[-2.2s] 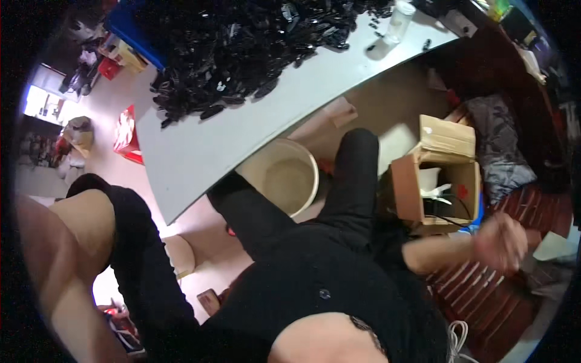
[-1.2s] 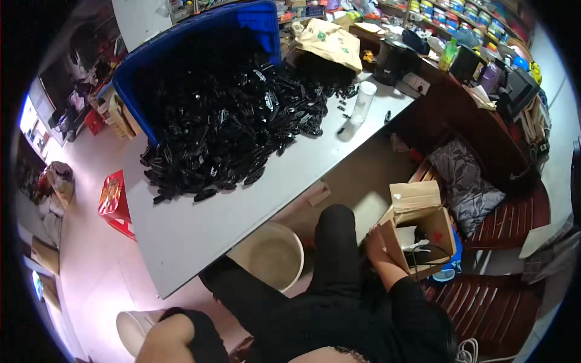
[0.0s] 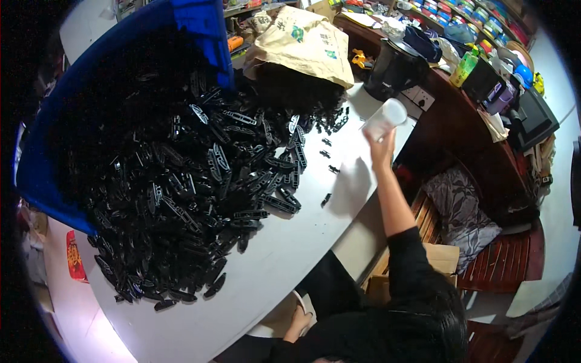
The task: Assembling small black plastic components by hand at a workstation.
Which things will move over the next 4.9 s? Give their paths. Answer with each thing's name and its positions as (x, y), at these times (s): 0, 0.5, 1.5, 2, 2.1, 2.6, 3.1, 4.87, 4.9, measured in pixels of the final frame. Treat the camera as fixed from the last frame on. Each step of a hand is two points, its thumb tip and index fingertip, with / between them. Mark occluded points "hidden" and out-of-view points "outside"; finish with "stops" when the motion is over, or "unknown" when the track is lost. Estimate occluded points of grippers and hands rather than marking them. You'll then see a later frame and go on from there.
clear bottle with white cap: (384, 121) (399, 126) stops
cream plastic bucket: (283, 318) (271, 319) (276, 317) stops
handful of small black plastic inserts: hidden hidden hidden hidden hidden hidden (326, 104) (247, 266) (250, 265)
left hand: (308, 315)/(300, 308) (298, 317)/(284, 309) (176, 346)/(173, 336) (185, 343)/(171, 339) (185, 342)/(171, 338) (281, 328)/(281, 316) (333, 245)/(333, 225) (255, 282)/(241, 253) (255, 284)/(240, 255)
right hand: (360, 129)/(380, 120) (383, 141)/(399, 138) (374, 165)/(368, 170) (374, 167)/(369, 170) (377, 169)/(383, 167) (302, 179)/(307, 158) (310, 114)/(312, 93) (242, 231)/(239, 211) (246, 228)/(241, 209)

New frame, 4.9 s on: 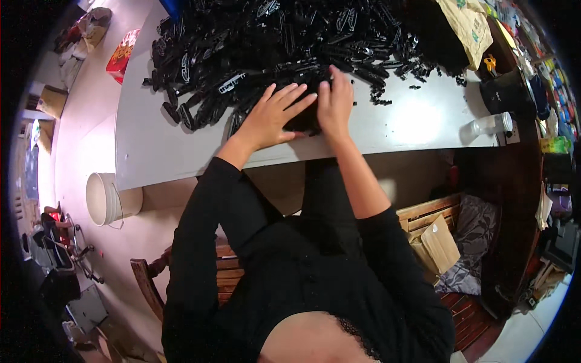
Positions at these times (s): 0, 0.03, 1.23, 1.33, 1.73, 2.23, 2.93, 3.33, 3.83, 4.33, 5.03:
handful of small black plastic inserts: (309, 113) (312, 113) (322, 101) stops
oblong black plastic shell: hidden hidden (267, 111) (272, 127) (286, 145) (299, 154) (302, 175) (327, 133) (298, 130) (291, 139) (288, 139)
small black plastic insert: hidden hidden (322, 140) (324, 140) (313, 152) (302, 162) hidden hidden hidden hidden hidden
oblong black plastic shell: hidden hidden (229, 131) (229, 131) (229, 131) (229, 131) (229, 131) (229, 131) (219, 126) (208, 123) (266, 140)
small black plastic insert: hidden hidden hidden hidden hidden hidden hidden hidden (290, 120) (268, 136) hidden
left hand: (300, 133)/(315, 95) (299, 135)/(313, 96) (268, 115)/(273, 103) (269, 123)/(276, 110) (282, 144)/(288, 129) (303, 174)/(297, 135) (298, 189)/(294, 152) (231, 138)/(221, 128) (224, 127)/(213, 126) (209, 125)/(209, 119) (266, 154)/(258, 125)
right hand: (328, 82)/(336, 67) (333, 82)/(340, 67) (322, 147)/(327, 141) (325, 146)/(328, 144) (319, 156)/(316, 154) (310, 165)/(305, 157) (298, 176)/(307, 179) (317, 135)/(319, 129) (298, 131)/(296, 121) (270, 138)/(273, 137) (267, 138)/(273, 141)

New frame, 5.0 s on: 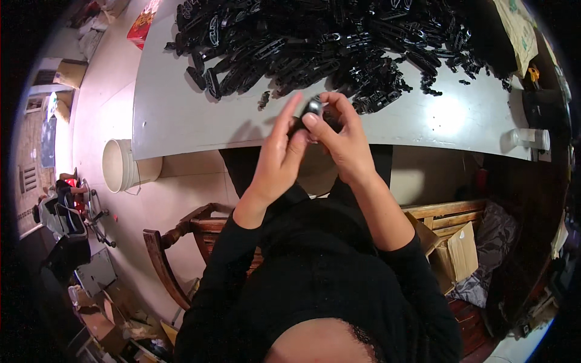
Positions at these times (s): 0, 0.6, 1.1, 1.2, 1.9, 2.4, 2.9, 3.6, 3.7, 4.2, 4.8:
oblong black plastic shell: hidden (235, 87) (244, 90) (257, 104) (290, 117) (332, 156) (342, 129) (336, 142) (332, 138) hidden hidden
small black plastic insert: (264, 100) (264, 100) (276, 119) (283, 124) (295, 128) hidden hidden hidden hidden hidden hidden
oblong black plastic shell: hidden hidden hidden (230, 82) (230, 82) (230, 82) (240, 87) (286, 112) (292, 114) (315, 127) hidden
small black plastic insert: hidden hidden hidden hidden hidden (334, 126) (331, 119) (304, 133) (300, 131) hidden hidden
left hand: (305, 132)/(298, 97) (253, 93)/(259, 83) (247, 100)/(242, 90) (249, 109)/(253, 95) (290, 131)/(288, 97) (299, 152)/(299, 122) (245, 96)/(235, 85) (271, 113)/(280, 92) (278, 114)/(288, 94) (307, 141)/(304, 108) (295, 97)/(289, 83)
right hand: (308, 114)/(314, 117) (285, 128)/(280, 118) (279, 121)/(282, 119) (287, 124)/(289, 127) (296, 127)/(298, 117) (335, 150)/(337, 145) (337, 128)/(340, 119) (310, 135)/(312, 133) (304, 131)/(307, 131) (315, 123)/(320, 125) (350, 120)/(351, 113)

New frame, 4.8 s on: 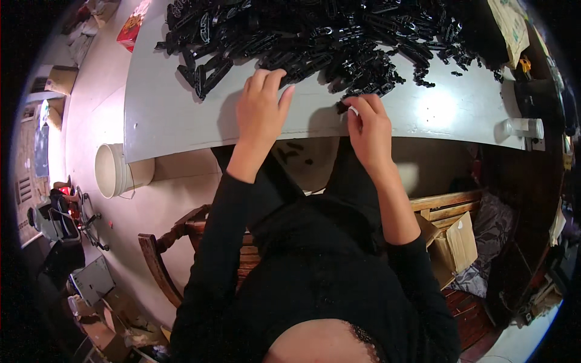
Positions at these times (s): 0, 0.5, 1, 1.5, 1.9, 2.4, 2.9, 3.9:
oblong black plastic shell: (289, 76) (276, 93) (300, 115) (316, 121) (336, 149) (340, 134) (344, 116) (370, 158)
small black plastic insert: hidden (344, 107) (335, 121) (323, 135) hidden hidden hidden hidden
oblong black plastic shell: hidden hidden (312, 71) (312, 71) (312, 71) (314, 69) (315, 96) (360, 153)
small black plastic insert: hidden hidden (335, 103) (335, 103) (335, 103) (331, 107) (318, 115) hidden
left hand: (289, 92)/(284, 77) (273, 103)/(267, 84) (304, 127)/(304, 106) (316, 136)/(311, 98) (334, 161)/(339, 129) (311, 80)/(308, 58) (306, 106)/(313, 84) (330, 142)/(332, 106)
right hand: (345, 113)/(346, 106) (339, 126)/(346, 117) (338, 126)/(340, 127) (327, 124)/(328, 128) (335, 144)/(340, 147) (340, 113)/(340, 103) (320, 113)/(321, 115) (376, 129)/(369, 140)

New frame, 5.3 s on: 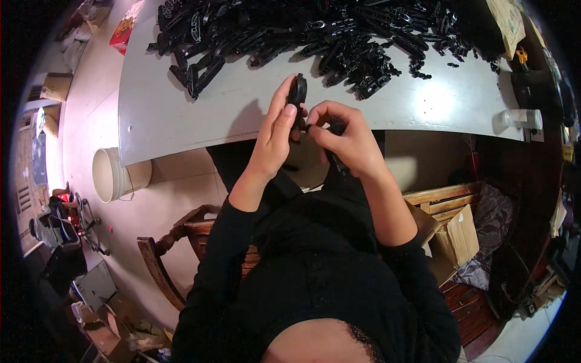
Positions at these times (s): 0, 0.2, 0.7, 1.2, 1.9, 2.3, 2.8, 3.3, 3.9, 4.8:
oblong black plastic shell: (338, 150) (343, 122) (341, 155) hidden hidden hidden hidden hidden hidden hidden
oblong black plastic shell: (297, 98) (307, 103) (314, 126) hidden hidden hidden hidden hidden hidden hidden
oblong black plastic shell: hidden hidden hidden hidden (271, 84) (297, 94) (318, 100) (419, 122) (434, 108) (383, 132)
small black plastic insert: hidden hidden hidden hidden (362, 85) (318, 107) (322, 111) hidden hidden hidden
oblong black plastic shell: hidden hidden hidden hidden hidden (388, 89) (388, 89) (396, 86) (378, 80) (364, 103)
small black plastic insert: hidden hidden hidden hidden hidden hidden hidden hidden (418, 91) (359, 122)
left hand: (294, 106)/(292, 79) (309, 119)/(302, 81) (311, 138)/(307, 97) (280, 73)/(277, 53) (262, 81)/(269, 72) (282, 90)/(296, 79) (317, 117)/(315, 80) (389, 118)/(388, 89) (372, 91)/(368, 80) (352, 120)/(351, 82)
right hand: (312, 124)/(311, 123) (315, 118)/(312, 110) (313, 128)/(317, 128) (367, 101)/(364, 91) (358, 84)/(368, 89) (323, 109)/(326, 109) (323, 104)/(329, 96) (423, 112)/(423, 109) (417, 96)/(420, 97) (365, 129)/(362, 118)

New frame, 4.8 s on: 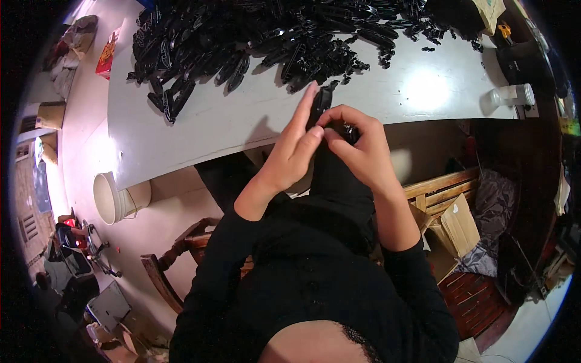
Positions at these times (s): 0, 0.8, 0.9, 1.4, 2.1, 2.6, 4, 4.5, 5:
oblong black plastic shell: hidden (221, 69) (221, 67) (257, 94) (285, 112) (372, 83) (322, 125) (332, 127) hidden
small black plastic insert: hidden (330, 87) (331, 87) (283, 114) hidden hidden hidden hidden hidden
oblong black plastic shell: hidden hidden hidden (228, 69) (228, 69) (228, 66) (286, 108) (306, 128) (372, 80)
left hand: (315, 125)/(312, 86) (245, 80)/(233, 64) (243, 77)/(231, 61) (255, 96)/(256, 86) (282, 127)/(277, 87) (240, 79)/(227, 60) (288, 127)/(283, 85) (306, 140)/(305, 100) (242, 67)/(228, 59)
right hand: (330, 132)/(326, 122) (337, 90)/(334, 85) (338, 88)/(334, 83) (287, 118)/(290, 116) (285, 111)/(294, 98) (355, 83)/(356, 71) (296, 126)/(292, 110) (309, 125)/(316, 128) (365, 83)/(368, 73)

